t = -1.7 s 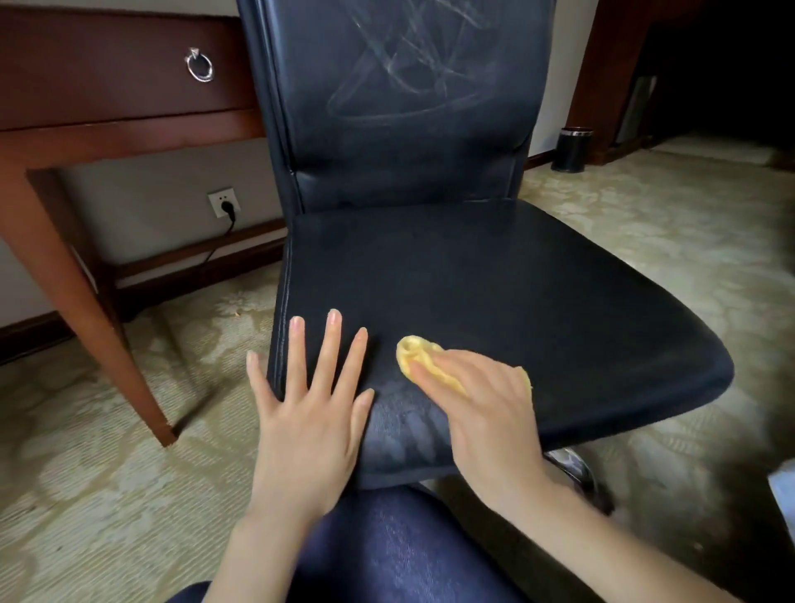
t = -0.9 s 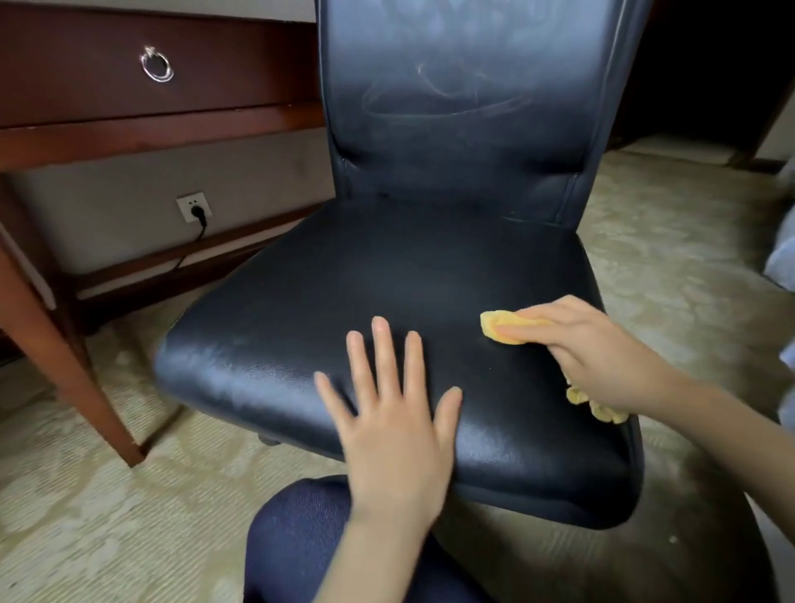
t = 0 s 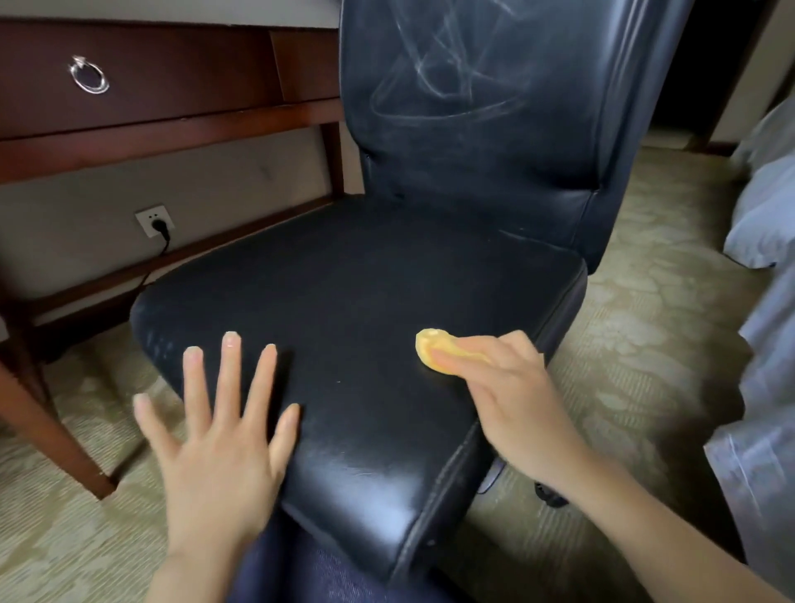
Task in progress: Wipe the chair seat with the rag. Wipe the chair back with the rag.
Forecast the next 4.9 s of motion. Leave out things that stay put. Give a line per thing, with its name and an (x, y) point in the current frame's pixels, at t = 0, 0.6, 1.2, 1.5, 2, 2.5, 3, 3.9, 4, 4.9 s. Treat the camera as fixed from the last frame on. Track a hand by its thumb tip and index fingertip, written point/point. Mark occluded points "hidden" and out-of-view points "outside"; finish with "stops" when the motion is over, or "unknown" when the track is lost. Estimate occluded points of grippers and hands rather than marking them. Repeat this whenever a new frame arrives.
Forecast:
yellow rag: (445, 352) (527, 289) (506, 245) (535, 272) (488, 328) (315, 333) (79, 280) outside outside outside
black leather swivel chair: (435, 242) (460, 250) (458, 247) (463, 248) (464, 249) (408, 317) stops
left hand: (289, 413)/(265, 366) (405, 399)/(369, 358) (400, 398)/(362, 360) (382, 394)/(344, 359) (373, 389)/(345, 347) (295, 331)/(291, 288) (19, 269)/(23, 272) outside outside outside
right hand: (471, 373)/(425, 350) (561, 307)/(518, 279) (511, 261)/(505, 240) (528, 290)/(531, 268) (474, 358)/(470, 322) (331, 322)/(286, 313) (41, 274)/(3, 253) outside outside outside

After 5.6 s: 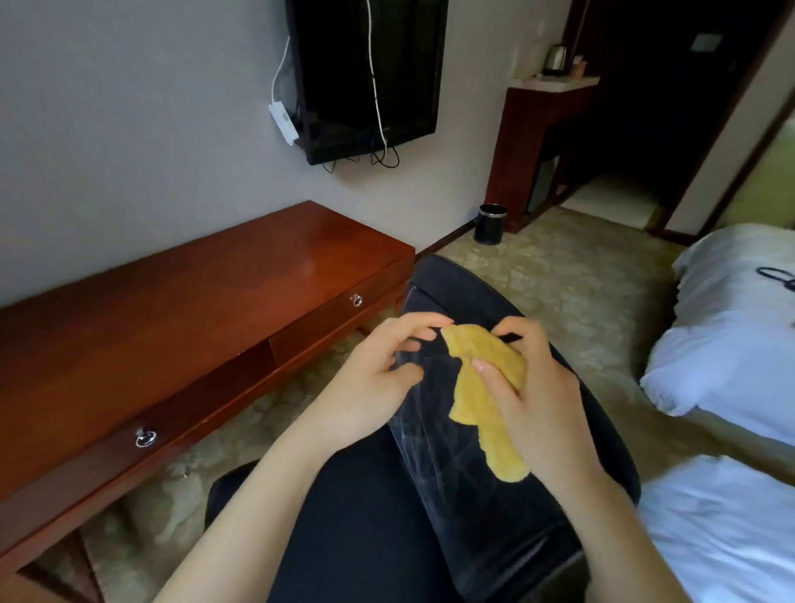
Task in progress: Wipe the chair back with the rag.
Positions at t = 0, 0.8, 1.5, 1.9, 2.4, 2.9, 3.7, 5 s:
yellow rag: (484, 385) (537, 370) (458, 307) (538, 381) (558, 387) (416, 277) (531, 339) (269, 273)
black leather swivel chair: (429, 479) (431, 476) (421, 458) (428, 462) (428, 461) (406, 429) (406, 411) (358, 382)
left hand: (407, 367)/(449, 323) (511, 455)/(477, 383) (535, 420)/(490, 351) (537, 421)/(492, 352) (529, 417)/(486, 350) (500, 368)/(450, 318) (482, 340)/(429, 305) (396, 313)/(346, 288)
right hand: (475, 360)/(488, 337) (516, 352)/(505, 350) (448, 289)/(435, 290) (526, 371)/(518, 368) (534, 384)/(526, 380) (400, 263)/(391, 260) (522, 338)/(519, 336) (249, 274)/(239, 277)

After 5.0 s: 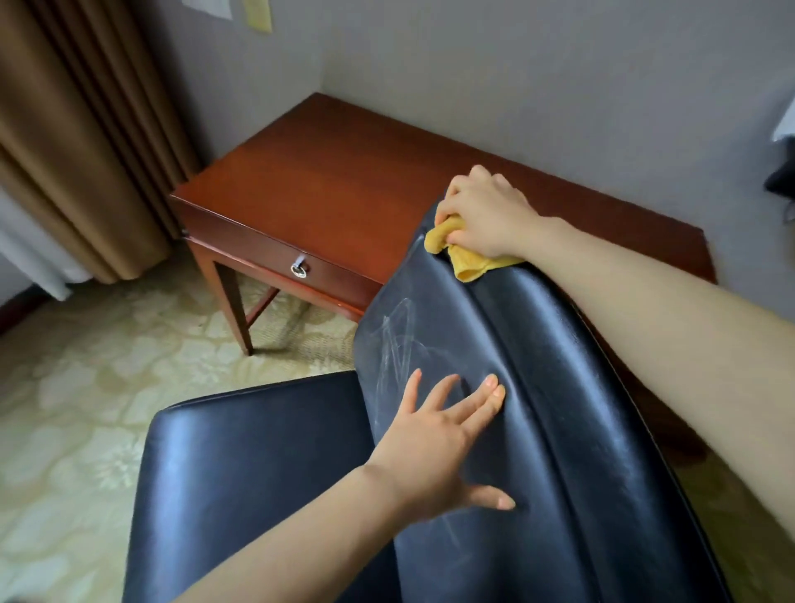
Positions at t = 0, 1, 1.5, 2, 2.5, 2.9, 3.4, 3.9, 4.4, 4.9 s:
yellow rag: (466, 252) (567, 420) outside (533, 349) (592, 459) outside outside (345, 550) outside (521, 382)
black leather swivel chair: (416, 454) (411, 470) (407, 478) (411, 471) (406, 468) (400, 474) (388, 469) stops
left hand: (511, 496)/(503, 374) (487, 440)/(498, 376) (484, 463)/(511, 393) (461, 455)/(490, 384) (494, 479)/(514, 388) (504, 484)/(520, 399) outside (369, 506)/(376, 520) (368, 511)/(399, 529) (365, 521)/(385, 511)
right hand: (442, 232)/(434, 225) (570, 407)/(556, 417) outside (528, 317)/(515, 307) (618, 436)/(592, 432) outside (512, 593)/(521, 556) (328, 584)/(405, 520) (426, 560)/(428, 501) (474, 380)/(467, 358)

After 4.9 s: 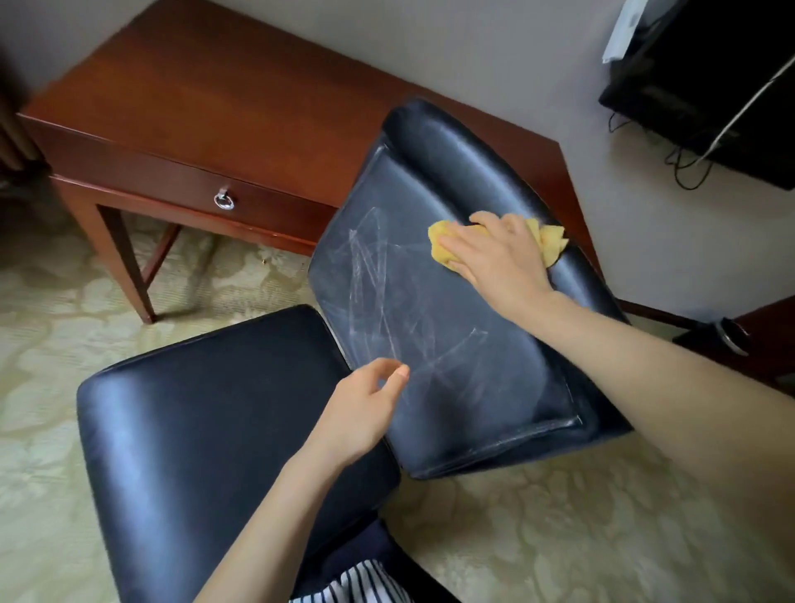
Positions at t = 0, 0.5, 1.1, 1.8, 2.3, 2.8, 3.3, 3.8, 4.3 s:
yellow rag: (491, 241) (492, 346) (481, 203) (515, 350) (558, 263) (552, 334) (456, 233) (433, 228) (539, 402)
black leather swivel chair: (379, 348) (387, 348) (390, 341) (398, 362) (402, 359) (403, 355) (398, 340) (392, 341) (406, 344)
left hand: (403, 364)/(407, 362) (398, 356)/(382, 323) (429, 345)/(427, 296) (412, 354)/(411, 319) (453, 353)/(453, 312) (430, 338)/(425, 293) (396, 324)/(388, 284) (363, 333)/(362, 290) (437, 338)/(457, 277)
right hand: (456, 248)/(444, 235) (488, 402)/(466, 390) (452, 242)/(436, 236) (509, 412)/(479, 401) (583, 284)/(549, 264) (548, 380)/(524, 375) (431, 270)/(414, 271) (420, 265)/(400, 263) (522, 445)/(494, 458)

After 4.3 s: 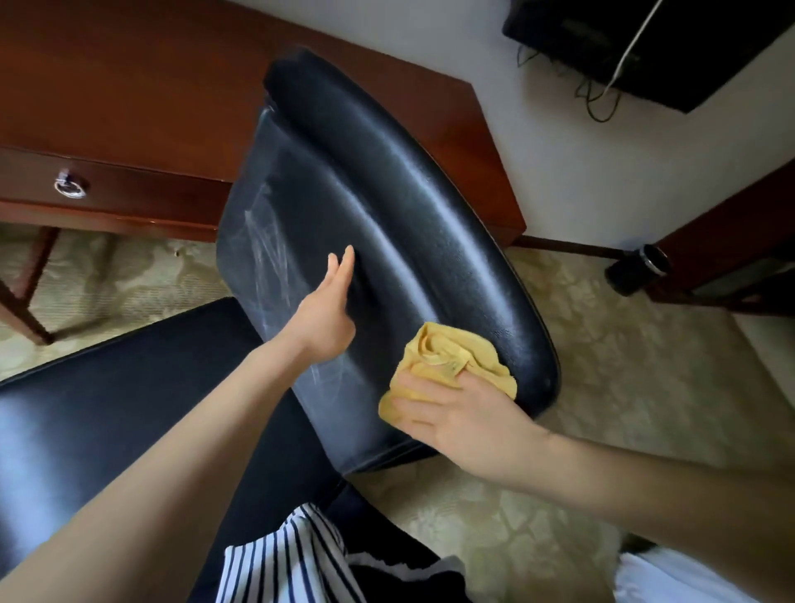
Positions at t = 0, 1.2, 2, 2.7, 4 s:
yellow rag: (445, 368) (263, 90) (345, 163) (279, 117) (442, 286)
black leather swivel chair: (311, 323) (278, 287) (291, 315) (292, 316) (302, 317)
left hand: (331, 314)/(347, 242) (314, 274)/(301, 215) (320, 294)/(307, 234) (285, 314)/(272, 259) (347, 308)/(356, 242)
right hand: (426, 418)/(405, 434) (253, 128)/(226, 143) (333, 207)/(309, 221) (278, 172)/(249, 157) (427, 354)/(398, 346)

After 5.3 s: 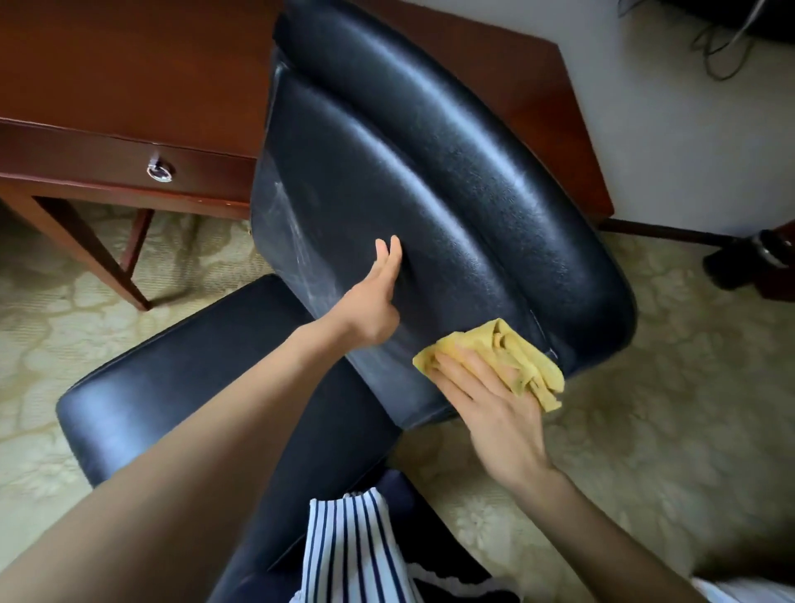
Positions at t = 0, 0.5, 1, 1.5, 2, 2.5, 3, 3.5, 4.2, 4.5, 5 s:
yellow rag: (497, 358) (475, 276) (431, 375) (488, 321) (386, 275) (430, 345) (395, 208) (333, 247) (463, 317) (414, 241) (352, 284)
black leather swivel chair: (348, 298) (348, 304) (347, 303) (339, 299) (324, 312) (319, 309) (323, 307) (315, 308) (339, 309) (338, 308) (326, 313)
left hand: (377, 307)/(394, 230) (353, 299)/(389, 236) (352, 313)/(403, 254) (355, 321)/(397, 257) (292, 364)/(300, 302) (338, 321)/(339, 267) (347, 331)/(355, 267) (285, 361)/(277, 311) (363, 337)/(369, 277) (341, 337)/(349, 278) (285, 363)/(284, 308)
right hand: (468, 385)/(443, 366) (438, 298)/(418, 264) (417, 389)/(403, 375) (466, 352)/(452, 317) (359, 324)/(335, 265) (429, 385)/(396, 355) (383, 250)/(356, 221) (316, 289)/(291, 258) (487, 374)/(438, 348) (403, 277)/(368, 250) (348, 326)/(310, 288)

